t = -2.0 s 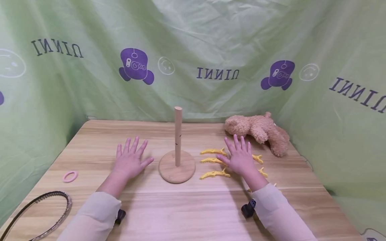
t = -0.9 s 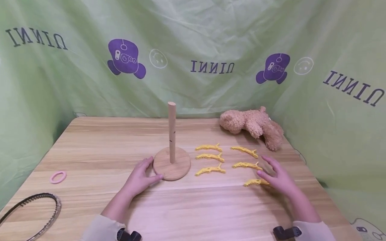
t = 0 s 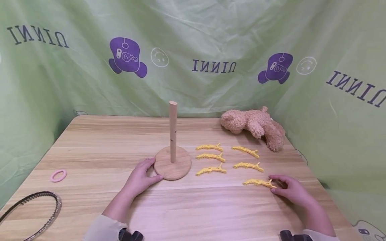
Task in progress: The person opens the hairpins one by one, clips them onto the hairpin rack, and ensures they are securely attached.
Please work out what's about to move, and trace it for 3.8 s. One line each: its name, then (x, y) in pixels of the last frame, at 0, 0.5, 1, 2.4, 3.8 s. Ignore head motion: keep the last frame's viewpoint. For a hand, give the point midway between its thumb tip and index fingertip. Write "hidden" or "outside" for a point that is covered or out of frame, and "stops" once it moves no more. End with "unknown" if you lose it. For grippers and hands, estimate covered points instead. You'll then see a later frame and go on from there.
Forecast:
yellow hair clip: (259, 182) (238, 167) (208, 148) (178, 148) (177, 148)
right hand: (270, 186) (251, 173) (220, 154) (187, 148) (247, 156)

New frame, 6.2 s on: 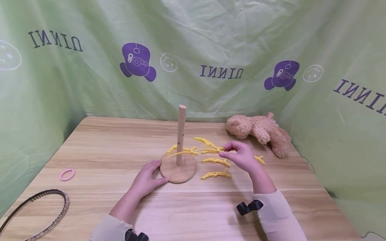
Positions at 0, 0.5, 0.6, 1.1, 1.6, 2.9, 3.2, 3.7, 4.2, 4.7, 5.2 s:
yellow hair clip: (209, 145) (186, 143) (185, 143) (183, 144) stops
right hand: (222, 153) (199, 148) (198, 148) (195, 148) (195, 148) (221, 149) (233, 151) (250, 154) (259, 157) (262, 159) (262, 160)

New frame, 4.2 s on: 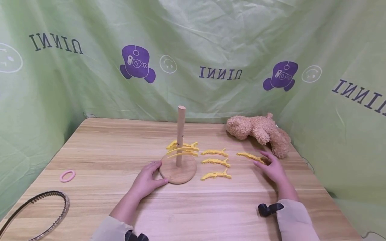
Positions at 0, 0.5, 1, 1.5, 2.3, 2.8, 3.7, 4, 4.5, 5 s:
yellow hair clip: (250, 156) (250, 156) (251, 157) (249, 156) (231, 146) (210, 138) (183, 139) stops
right hand: (259, 157) (262, 159) (262, 160) (261, 161) (243, 152) (225, 145) (197, 142) stops

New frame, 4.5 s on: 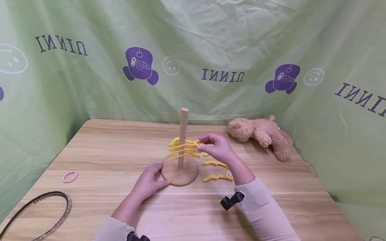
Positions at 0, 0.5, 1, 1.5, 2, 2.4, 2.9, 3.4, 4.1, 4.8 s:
yellow hair clip: (218, 177) (218, 177) (218, 177) (218, 177) (218, 177) (217, 177) (217, 177) (220, 173) (222, 142) (190, 136)
right hand: (198, 145) (200, 144) (218, 153) (228, 168) (228, 176) (228, 178) (228, 179) (232, 176) (236, 148) (205, 139)

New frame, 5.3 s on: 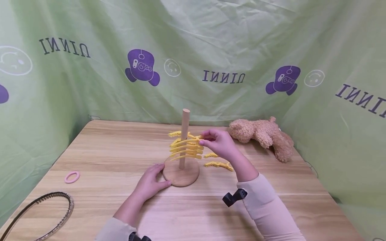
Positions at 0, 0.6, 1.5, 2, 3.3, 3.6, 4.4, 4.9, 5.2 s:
yellow hair clip: (218, 164) (218, 164) (218, 164) (218, 164) (220, 163) (223, 156) (218, 134) (202, 130) (191, 130)
right hand: (200, 140) (199, 141) (223, 150) (229, 162) (230, 166) (234, 160) (232, 139) (215, 134) (206, 133)

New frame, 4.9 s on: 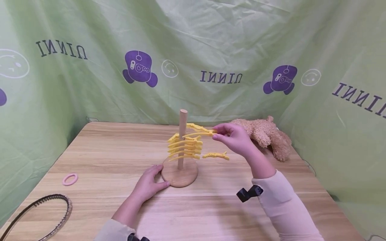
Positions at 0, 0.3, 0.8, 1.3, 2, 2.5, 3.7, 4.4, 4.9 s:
yellow hair clip: (200, 131) (189, 130) (186, 133) stops
yellow hair clip: (216, 155) (216, 155) (216, 155) (216, 155) (216, 155) (216, 155) (215, 155) (219, 149) (221, 136)
right hand: (213, 134) (204, 134) (200, 135) (200, 136) (202, 134) (218, 140) (225, 155) (228, 153) (233, 142)

